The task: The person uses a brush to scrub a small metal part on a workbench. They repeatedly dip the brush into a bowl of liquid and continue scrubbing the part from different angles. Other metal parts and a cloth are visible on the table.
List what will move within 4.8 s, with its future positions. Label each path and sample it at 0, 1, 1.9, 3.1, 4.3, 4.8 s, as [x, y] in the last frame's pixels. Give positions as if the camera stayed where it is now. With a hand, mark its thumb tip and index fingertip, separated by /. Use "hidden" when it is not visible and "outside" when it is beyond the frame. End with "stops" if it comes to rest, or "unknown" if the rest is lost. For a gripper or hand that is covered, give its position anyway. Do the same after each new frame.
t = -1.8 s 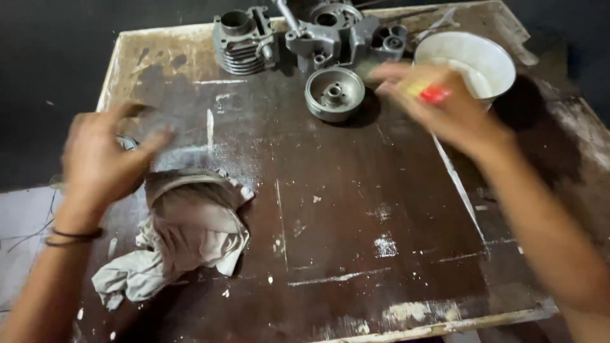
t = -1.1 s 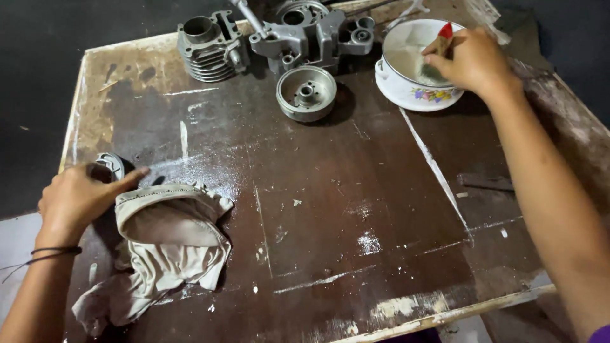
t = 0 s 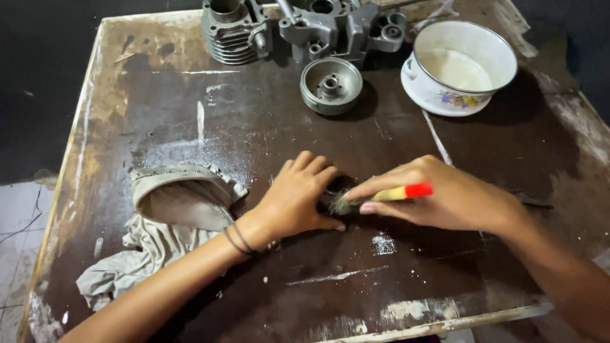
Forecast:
wooden brush with red tip: [383, 195] [411, 211] [407, 191] [403, 178] [403, 183] [405, 171]
curved metal brake shoe: [335, 199] [356, 197] [331, 186] [342, 185] [315, 185] [325, 184]
left hand: [339, 225]/[338, 174] [332, 225]/[327, 193] [324, 210]/[319, 187] [327, 212]/[327, 191] [324, 210]/[320, 190] [327, 209]/[325, 191]
right hand: [370, 214]/[347, 197] [375, 204]/[379, 188] [380, 178]/[371, 169] [383, 179]/[362, 189] [377, 176]/[366, 184] [382, 162]/[371, 163]

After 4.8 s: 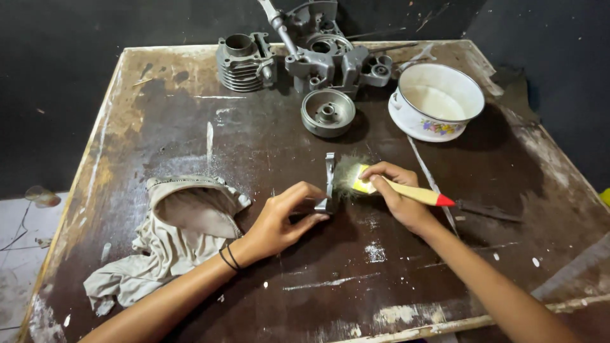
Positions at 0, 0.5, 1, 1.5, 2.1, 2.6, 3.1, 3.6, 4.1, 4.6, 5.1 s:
wooden brush with red tip: [394, 188] [394, 191] [397, 187] [400, 195] [395, 195] [387, 203] [392, 193] [394, 204] [399, 201] [401, 201] [395, 202]
left hand: [325, 219]/[323, 202] [322, 217]/[323, 197] [323, 219]/[323, 198] [324, 217]/[321, 195] [316, 206]/[314, 187] [318, 208]/[314, 195] [320, 210]/[316, 193] [316, 209]/[316, 187] [321, 211]/[317, 193] [324, 214]/[320, 196] [319, 214]/[313, 197]
right hand: [373, 179]/[363, 180] [375, 179]/[365, 183] [374, 184]/[363, 191] [374, 194]/[366, 199] [362, 201]/[355, 187] [361, 197]/[355, 181] [365, 190]/[357, 179] [363, 207]/[351, 188] [368, 210]/[356, 193] [369, 201]/[357, 191] [369, 200]/[349, 199]

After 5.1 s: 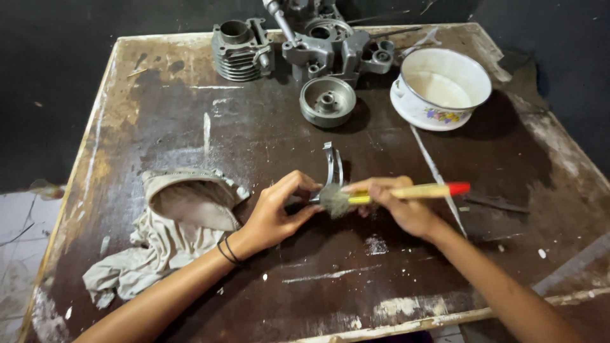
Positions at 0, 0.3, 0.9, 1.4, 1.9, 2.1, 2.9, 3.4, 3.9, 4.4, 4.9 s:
wooden brush with red tip: [396, 193] [396, 194] [393, 193] [398, 173] [400, 195] [396, 182] [386, 180] [391, 194] [388, 197] [390, 187] [390, 185]
curved metal brake shoe: [332, 175] [333, 175] [331, 170] [338, 169] [335, 174] [335, 175] [321, 179] [326, 192] stops
left hand: [318, 206]/[311, 188] [316, 204]/[312, 188] [317, 204]/[315, 186] [321, 206]/[317, 189] [319, 209]/[315, 193] [322, 209]/[322, 190] [320, 202]/[313, 186] [326, 214]/[314, 201] [325, 214]/[310, 204] [327, 215]/[309, 207] [328, 219]/[310, 209]
right hand: [369, 191]/[349, 190] [367, 190]/[350, 190] [367, 179]/[359, 172] [373, 167]/[356, 179] [372, 182]/[359, 188] [376, 169]/[355, 182] [365, 169]/[342, 182] [358, 194]/[348, 192] [362, 192]/[347, 190] [360, 188]/[346, 188] [369, 184]/[344, 201]

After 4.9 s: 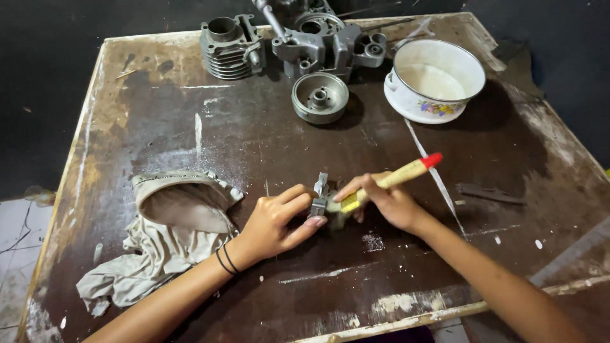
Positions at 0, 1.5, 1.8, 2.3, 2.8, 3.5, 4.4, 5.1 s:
wooden brush with red tip: [383, 185] [387, 207] [387, 202] [384, 190] [377, 199] [381, 199] [375, 195] [390, 185]
left hand: [321, 222]/[302, 212] [324, 226]/[313, 208] [323, 224]/[312, 208] [324, 222]/[312, 207] [325, 223]/[320, 198] [329, 234]/[332, 211] [328, 234]/[332, 212] [328, 235]/[336, 214]
right hand: [361, 184]/[337, 202] [353, 194]/[340, 200] [354, 199]/[342, 202] [351, 185]/[352, 162] [348, 195]/[341, 175] [351, 194]/[346, 171] [348, 189]/[342, 168] [357, 186]/[352, 164]

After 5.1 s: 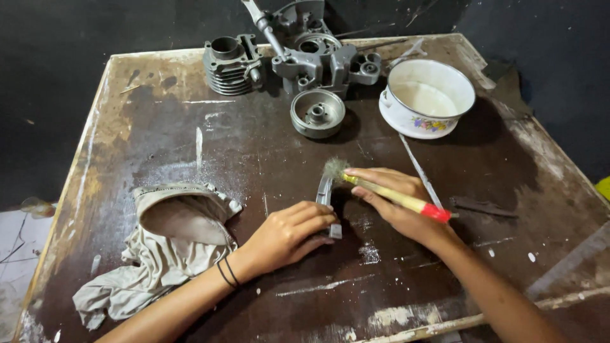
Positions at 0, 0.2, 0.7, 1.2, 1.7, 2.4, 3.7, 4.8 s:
wooden brush with red tip: [387, 193] [392, 194] [384, 199] [382, 196] [376, 206] [389, 197] [374, 207] [377, 198]
right hand: [355, 194]/[350, 172] [358, 196]/[352, 178] [350, 200]/[345, 181] [349, 210]/[341, 199] [350, 202]/[345, 185] [352, 206]/[344, 190] [344, 214]/[334, 196] [348, 202]/[341, 185]

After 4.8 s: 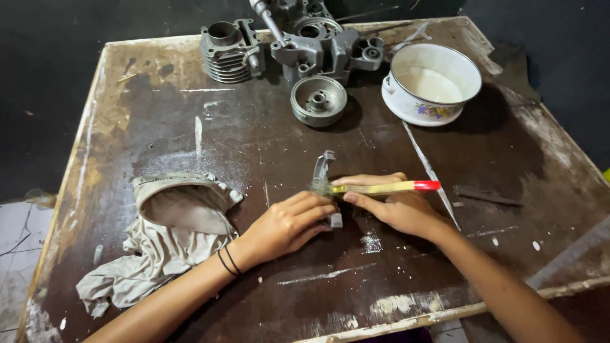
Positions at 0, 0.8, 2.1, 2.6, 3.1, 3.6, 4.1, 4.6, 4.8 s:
wooden brush with red tip: [378, 189] [388, 184] [376, 211] [370, 233] [372, 228] [379, 231] [377, 236] [364, 232] [362, 234]
curved metal brake shoe: [323, 189] [315, 185] [320, 201] [319, 198] [319, 199] [319, 203] [323, 202] [315, 199] [314, 199]
left hand: [325, 228]/[333, 208] [328, 234]/[327, 222] [331, 244]/[319, 164] [331, 239]/[315, 162] [331, 238]/[315, 163] [329, 239]/[315, 166] [326, 238]/[317, 165] [327, 241]/[315, 155] [325, 240]/[316, 163]
right hand: [348, 193]/[341, 177] [359, 205]/[346, 197] [351, 225]/[339, 212] [340, 230]/[331, 208] [341, 222]/[336, 201] [341, 230]/[334, 211] [339, 239]/[330, 218] [335, 230]/[326, 211] [331, 240]/[323, 220]

